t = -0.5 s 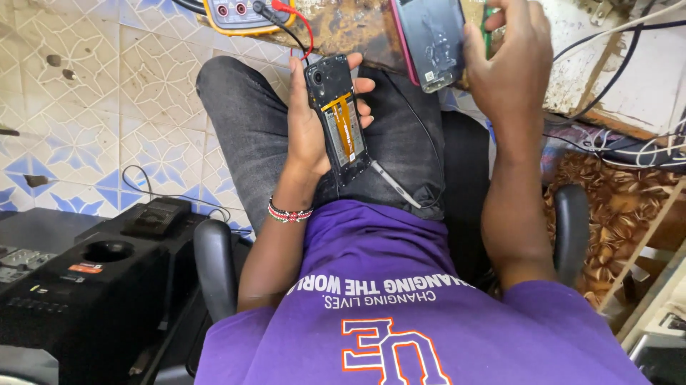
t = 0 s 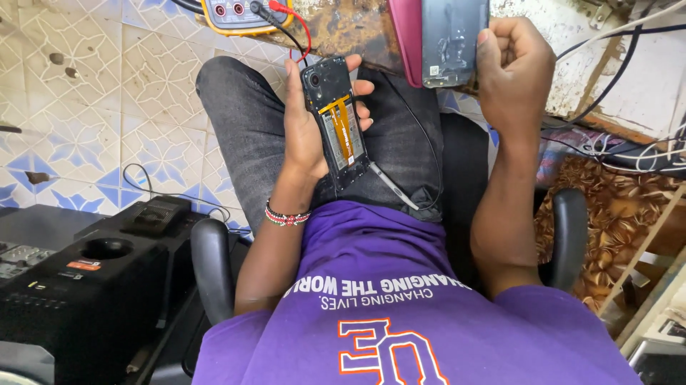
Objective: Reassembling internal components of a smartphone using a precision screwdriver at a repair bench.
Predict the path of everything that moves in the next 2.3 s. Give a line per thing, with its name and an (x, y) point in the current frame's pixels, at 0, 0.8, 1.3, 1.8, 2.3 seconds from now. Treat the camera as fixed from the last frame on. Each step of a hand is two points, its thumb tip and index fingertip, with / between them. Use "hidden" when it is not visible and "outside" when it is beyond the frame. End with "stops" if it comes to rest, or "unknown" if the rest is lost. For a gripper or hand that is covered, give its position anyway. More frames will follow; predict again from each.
opened black smartphone: (336, 122) (329, 183) (325, 185) (326, 182) (335, 165)
black phone back cover: (452, 34) (401, 135) (395, 140) (395, 139) (395, 123)
left hand: (286, 67)/(360, 59) (355, 180)/(374, 128) (352, 183)/(373, 134) (352, 175)/(360, 122) (358, 153)/(356, 103)
right hand: (487, 33)/(479, 43) (453, 190)/(452, 155) (448, 188)/(443, 157) (447, 181)/(435, 152) (428, 149)/(433, 171)

